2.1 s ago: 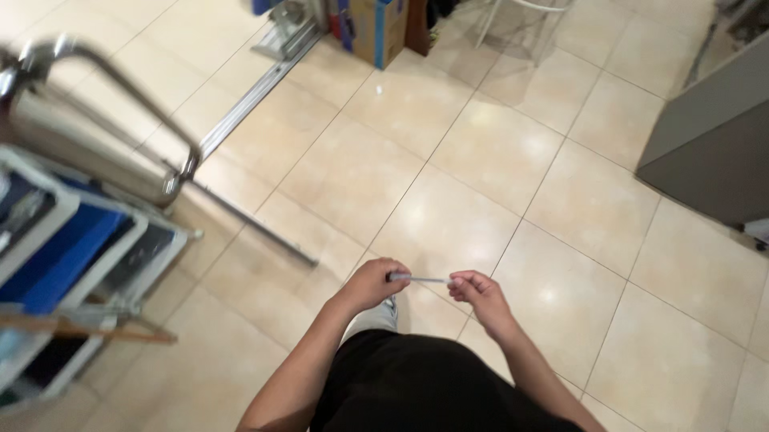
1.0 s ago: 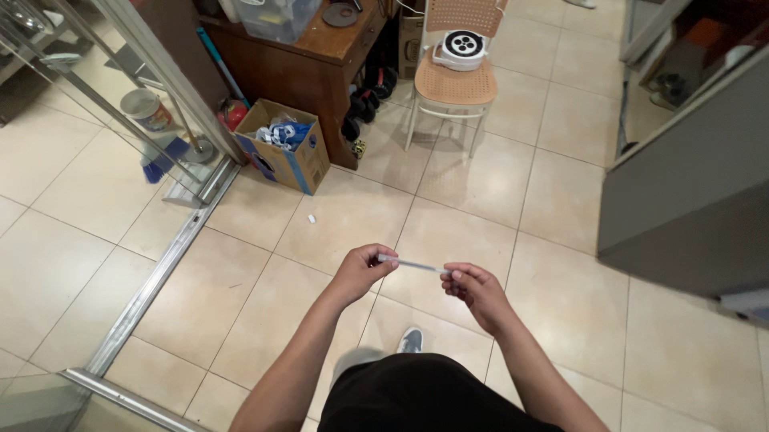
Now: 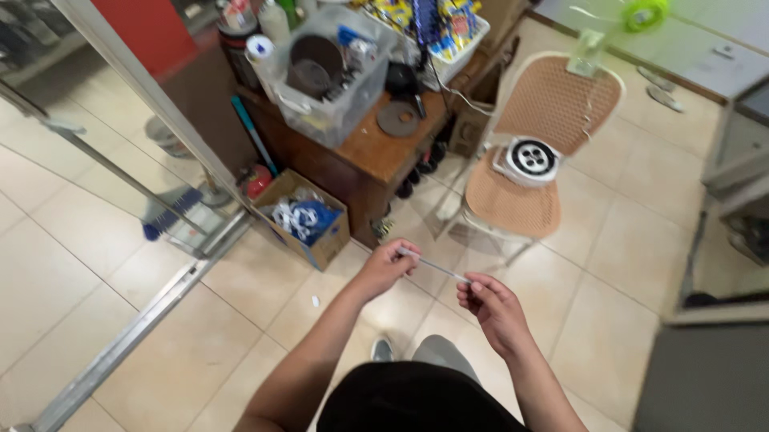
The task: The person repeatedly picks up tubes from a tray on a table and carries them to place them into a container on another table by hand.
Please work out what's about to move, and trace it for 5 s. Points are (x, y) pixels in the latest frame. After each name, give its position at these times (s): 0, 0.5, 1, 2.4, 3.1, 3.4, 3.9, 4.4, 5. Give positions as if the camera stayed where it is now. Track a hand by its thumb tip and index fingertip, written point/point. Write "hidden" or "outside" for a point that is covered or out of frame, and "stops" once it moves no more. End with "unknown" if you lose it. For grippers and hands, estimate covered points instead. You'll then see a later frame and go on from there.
thin clear pen-like tube: (434, 266) (424, 159) (390, 59) hidden hidden hidden hidden hidden hidden
left hand: (415, 259)/(418, 256) (394, 166)/(393, 158) (366, 99)/(360, 91) (365, 83)/(362, 75) (356, 84)/(355, 68) (339, 142)/(328, 130) (374, 308)/(360, 310) outside outside
right hand: (477, 285)/(468, 277) (462, 168)/(455, 165) (407, 62)/(404, 60) (376, 63)/(368, 53) (369, 71)/(361, 59) (365, 119)/(360, 117) (366, 282)/(357, 289) outside outside

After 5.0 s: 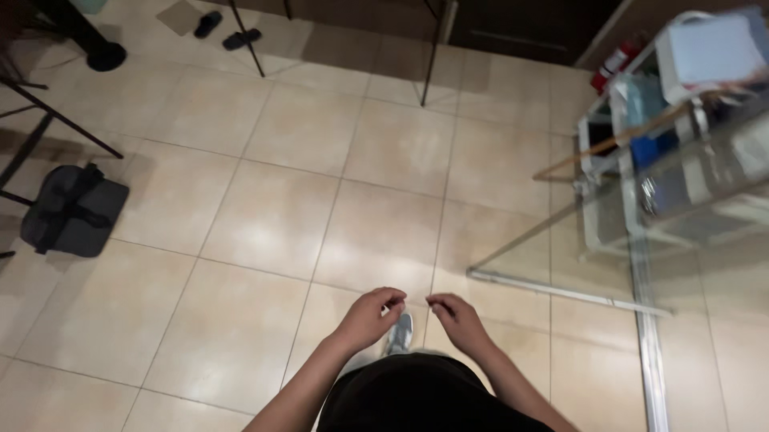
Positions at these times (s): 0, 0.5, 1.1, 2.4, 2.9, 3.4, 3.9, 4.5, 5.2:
thin clear pen-like tube: hidden hidden hidden hidden outside outside (426, 76) (406, 187) (415, 316)
left hand: (403, 306)/(405, 296) (353, 170)/(353, 169) (370, 29)/(371, 33) outside outside outside (430, 57)/(431, 65) (420, 172)/(420, 180) (450, 318)/(445, 326)
right hand: (436, 305)/(430, 300) (390, 146)/(384, 145) (398, 60)/(396, 61) outside outside (444, 15)/(454, 20) (418, 93)/(420, 97) (376, 200)/(381, 204) (379, 309)/(382, 315)

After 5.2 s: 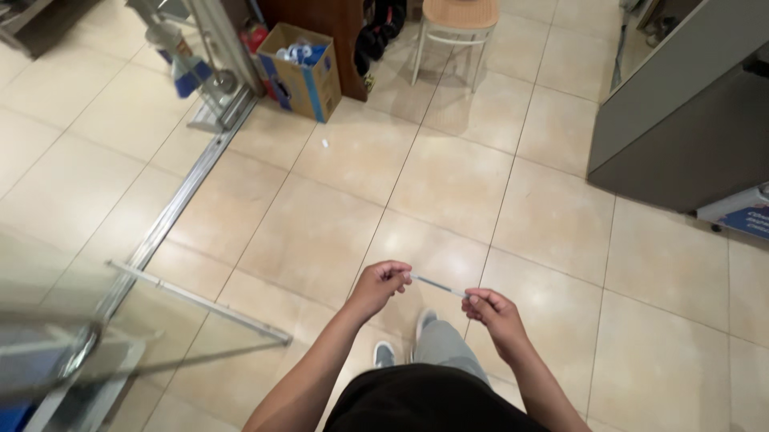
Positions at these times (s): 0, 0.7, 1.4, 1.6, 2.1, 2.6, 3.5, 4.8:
thin clear pen-like tube: (437, 286) (475, 123) (457, 40) (446, 9) outside outside hidden hidden
left hand: (407, 275)/(411, 271) (447, 116)/(448, 113) (427, 34)/(429, 34) (417, 7)/(418, 8) outside outside outside outside
right hand: (474, 298)/(467, 294) (508, 129)/(500, 130) (489, 43)/(480, 45) (480, 8)/(470, 10) outside outside outside outside

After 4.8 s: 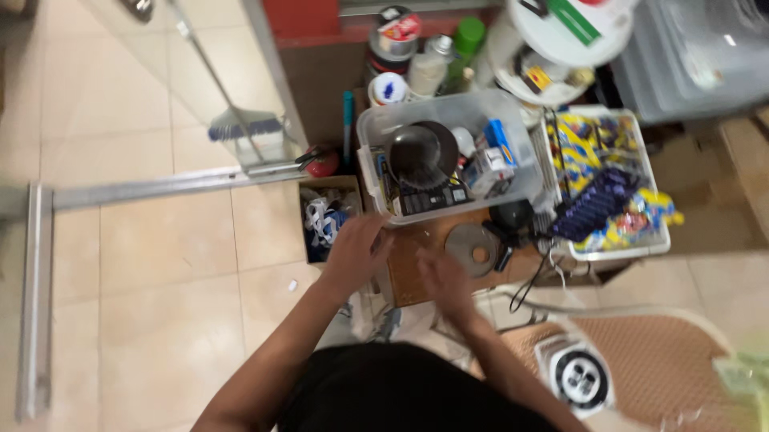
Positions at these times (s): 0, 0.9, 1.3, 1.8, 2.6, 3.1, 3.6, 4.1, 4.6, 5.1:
left hand: (390, 239)/(386, 215) outside outside outside outside outside outside outside outside outside
right hand: (423, 265)/(422, 254) outside outside outside outside outside unknown

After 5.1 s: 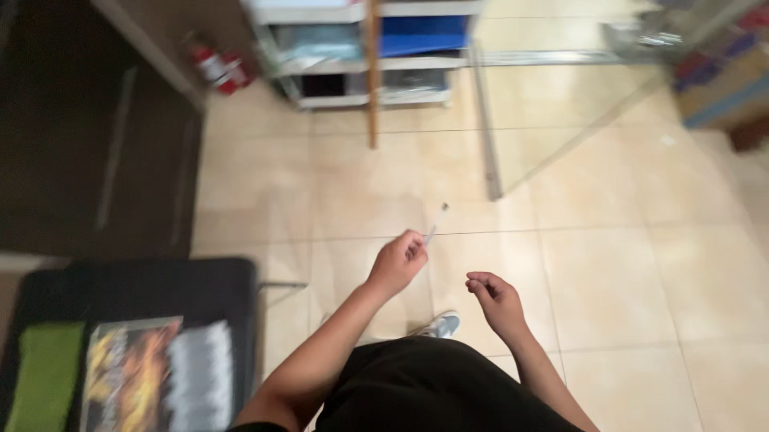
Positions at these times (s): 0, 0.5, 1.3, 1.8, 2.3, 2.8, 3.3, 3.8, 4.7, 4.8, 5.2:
thin clear pen-like tube: (434, 227) (619, 255) outside outside outside outside outside outside hidden hidden hidden
left hand: (425, 251)/(421, 245) (619, 251)/(615, 250) outside outside outside outside outside outside outside stops
right hand: (473, 283)/(470, 276) (645, 270)/(640, 261) outside outside outside outside outside outside outside outside outside

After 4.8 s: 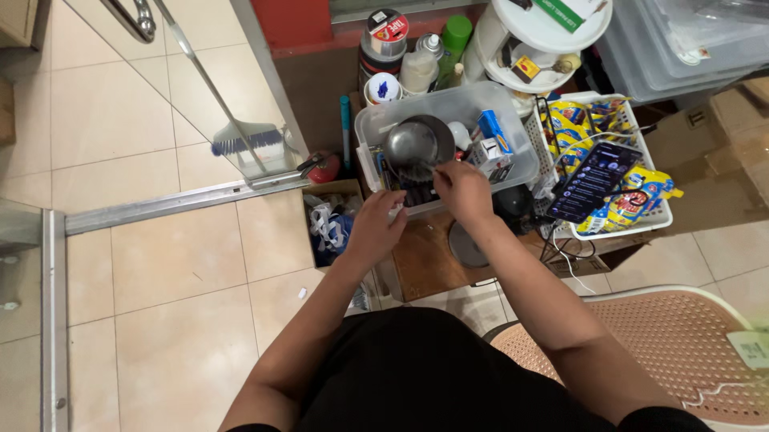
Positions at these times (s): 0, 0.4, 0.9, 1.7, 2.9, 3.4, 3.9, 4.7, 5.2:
left hand: (403, 211)/(402, 193) (393, 216)/(391, 199) (321, 354)/(315, 337) outside outside unknown
right hand: (437, 175)/(440, 168) (421, 195)/(425, 180) (354, 342)/(351, 333) outside outside outside outside unknown

